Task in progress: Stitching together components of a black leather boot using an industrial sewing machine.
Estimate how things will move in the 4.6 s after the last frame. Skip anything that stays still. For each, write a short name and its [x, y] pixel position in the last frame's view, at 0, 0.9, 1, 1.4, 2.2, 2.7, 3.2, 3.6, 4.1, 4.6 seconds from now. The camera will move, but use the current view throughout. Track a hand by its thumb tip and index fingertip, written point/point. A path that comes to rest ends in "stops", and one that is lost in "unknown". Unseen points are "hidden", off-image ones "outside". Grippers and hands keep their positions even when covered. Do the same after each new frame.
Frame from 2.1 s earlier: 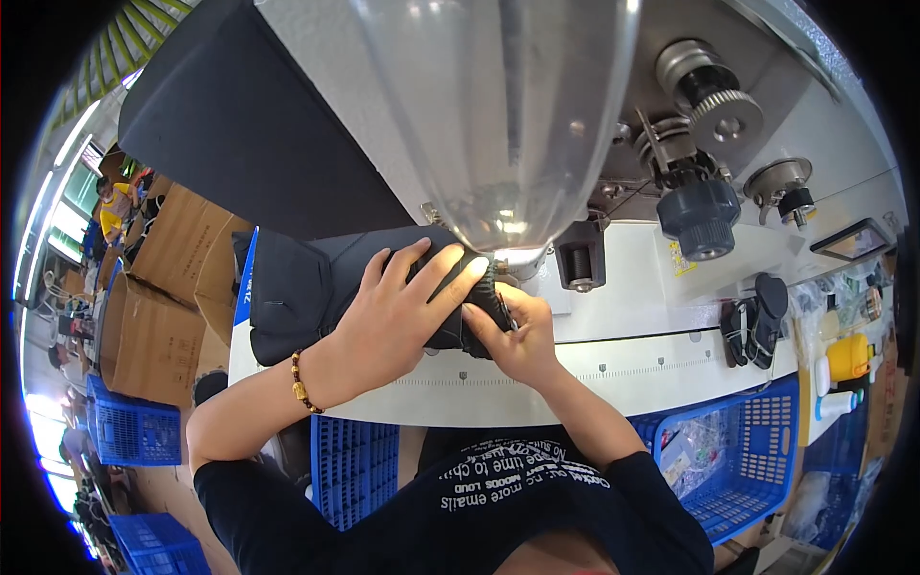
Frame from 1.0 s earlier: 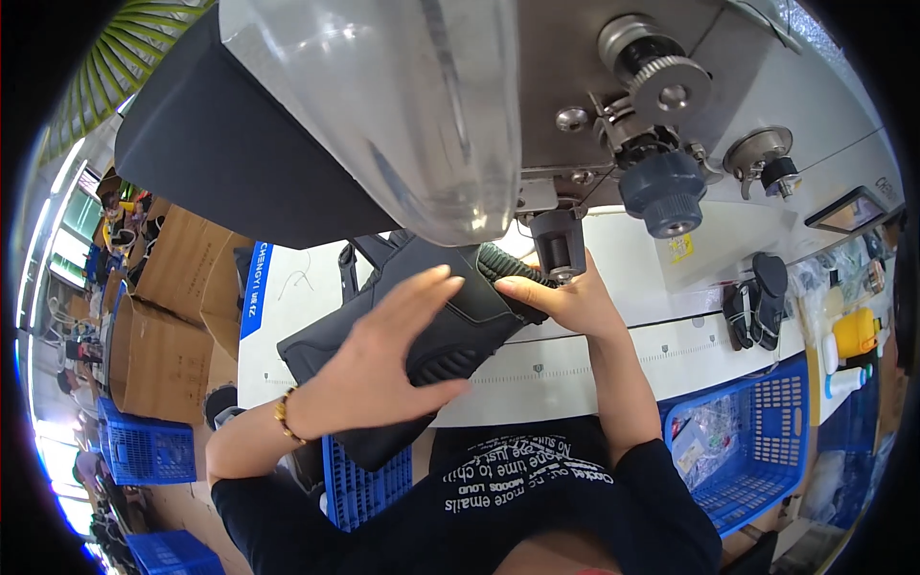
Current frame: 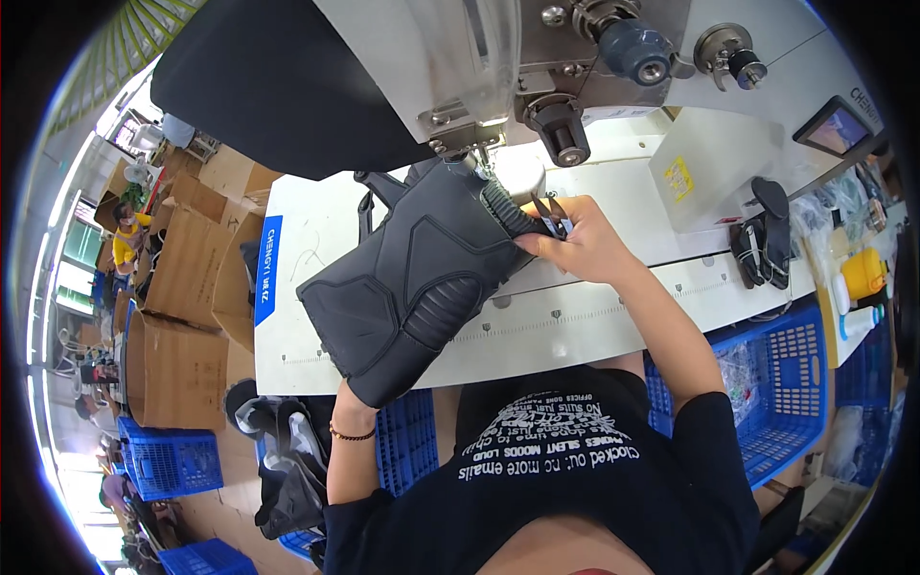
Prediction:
black leather boot upper: [414, 280] [413, 275] [413, 275] [414, 278] [457, 309] [453, 321] [483, 309] [432, 318] [437, 309] [446, 325]
small thread snips: [552, 217] [544, 231] [545, 234] [553, 215] [570, 202] [581, 195] [592, 165] [568, 176] [565, 203] hidden
left hand: [361, 343]/[366, 321] [405, 327]/[410, 306] [412, 339]/[417, 317] [398, 380]/[404, 356] [500, 218]/[488, 194] [493, 213]/[492, 198] [531, 229]/[469, 146] [506, 226]/[466, 191] [486, 239]/[469, 184] [502, 217]/[504, 197]
right hand: [523, 247]/[514, 229] [526, 239]/[508, 226] [531, 248]/[514, 239] [536, 242]/[535, 246] [527, 217]/[534, 225] [533, 204]/[535, 201] [556, 177]/[557, 180] [531, 213]/[520, 201] [529, 220]/[528, 224] [532, 207]/[539, 203]

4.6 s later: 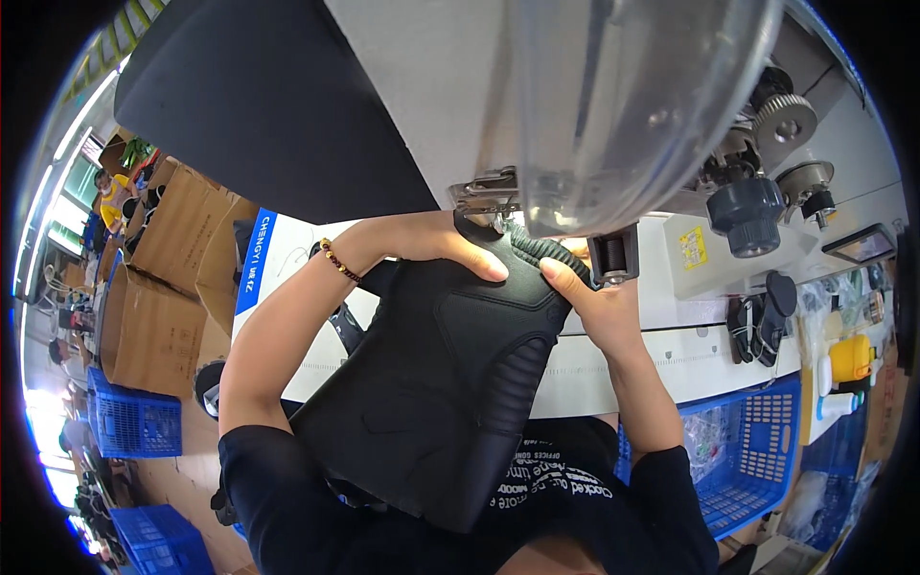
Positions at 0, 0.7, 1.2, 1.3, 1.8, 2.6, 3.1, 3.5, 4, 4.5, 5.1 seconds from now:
black leather boot upper: [438, 374] [436, 367] [412, 342] [413, 340] [439, 302] [414, 273] [413, 270] [408, 267] [410, 275] [402, 276] [407, 284]
small thread snips: hidden hidden hidden hidden hidden [574, 283] [561, 305] [560, 301] [553, 293] [564, 294] [570, 297]
left hand: [517, 278]/[520, 248] [507, 269]/[507, 238] [476, 274]/[474, 228] [473, 273]/[471, 224] [442, 327]/[449, 257] [436, 327]/[485, 288] [467, 328]/[487, 300] [474, 297]/[491, 281] [479, 302]/[500, 283] [481, 305]/[499, 284] [486, 305]/[502, 285]
right hand: [548, 266]/[555, 261] [549, 260]/[558, 228] [541, 261]/[558, 232] [540, 261]/[558, 233] [544, 267]/[564, 241] [539, 285]/[535, 283] [514, 314]/[519, 304] [517, 310]/[508, 311] [515, 322]/[514, 312] [523, 316]/[525, 315] [529, 321]/[528, 319]

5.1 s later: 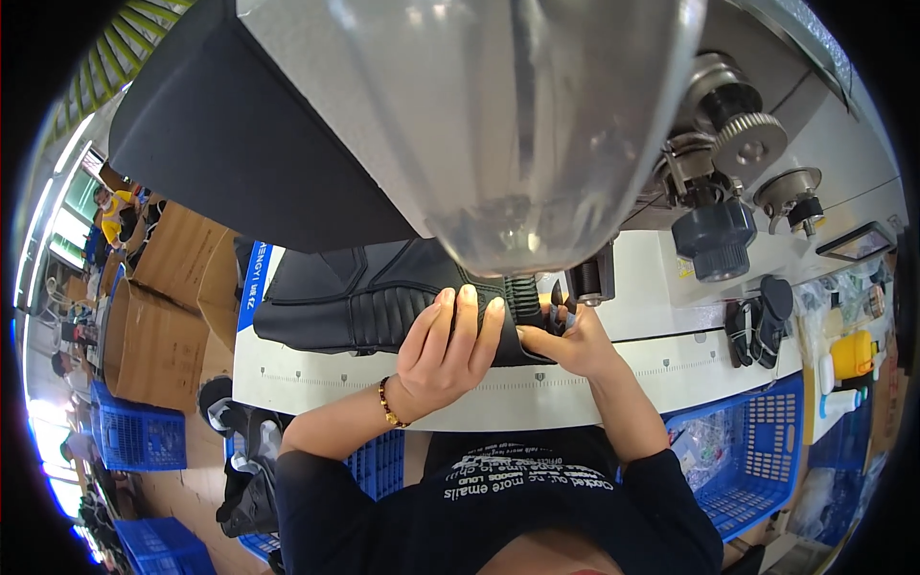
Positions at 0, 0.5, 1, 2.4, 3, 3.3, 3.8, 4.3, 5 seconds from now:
black leather boot upper: [400, 302] [395, 301] [394, 285] [402, 286] [413, 278] [402, 273] [394, 274] [400, 283] [404, 280]
small thread snips: [561, 310] [562, 306] [556, 305] [548, 300] [562, 297] [553, 289] [545, 289] hidden hidden
left hand: [478, 321]/[492, 301] [482, 319]/[496, 297] [475, 305]/[488, 286] [485, 312]/[494, 297] [484, 311]/[480, 294] [480, 300]/[483, 276] [468, 299]/[472, 288] [476, 296]/[486, 277] [478, 304]/[494, 282]
right hand: [521, 336]/[520, 334] [526, 327]/[523, 320] [513, 319]/[513, 306] [510, 317]/[513, 316] [521, 297]/[540, 307] [511, 300]/[522, 312] [504, 298]/[512, 310] [542, 295]/[559, 263] [531, 278]/[540, 271]

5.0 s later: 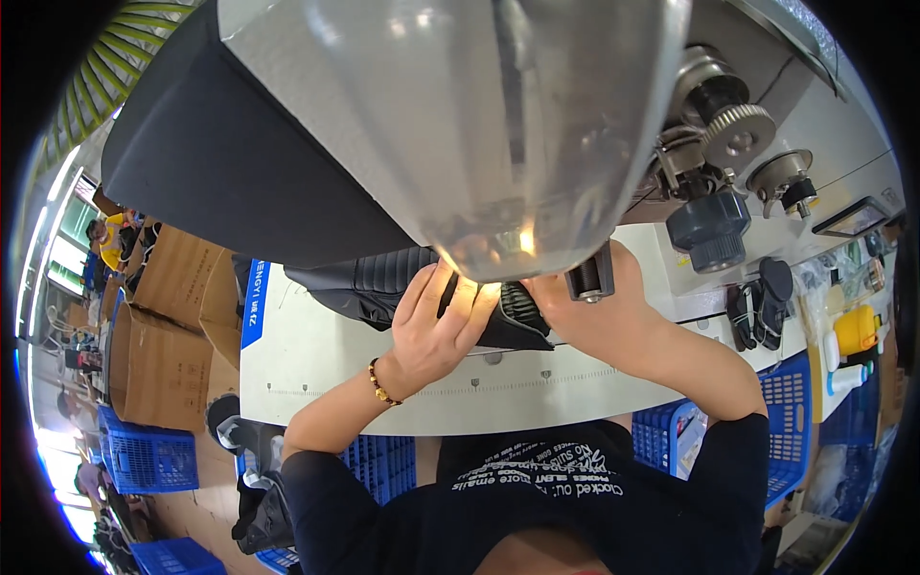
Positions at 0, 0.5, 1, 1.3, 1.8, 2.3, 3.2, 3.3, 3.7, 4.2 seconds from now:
black leather boot upper: [402, 287] [409, 288] [410, 300] [409, 299] [407, 290] [403, 285] [418, 274] [417, 274] [388, 291] [379, 273]
left hand: [479, 306]/[492, 283] [478, 306]/[493, 285] [496, 312]/[504, 285] [495, 307]/[500, 288] [481, 298]/[495, 276] [479, 294]/[494, 271] [464, 293]/[474, 286] [463, 289]/[474, 281] [439, 314]/[479, 288] [448, 303]/[482, 282]
right hand: [529, 277]/[537, 269] [549, 291]/[569, 273] [529, 304]/[550, 324] [530, 301]/[557, 321] [520, 301]/[533, 321] [521, 294]/[521, 309] [542, 303]/[542, 312] [540, 309]/[538, 317] [516, 318]/[513, 317] [516, 305]/[526, 307]

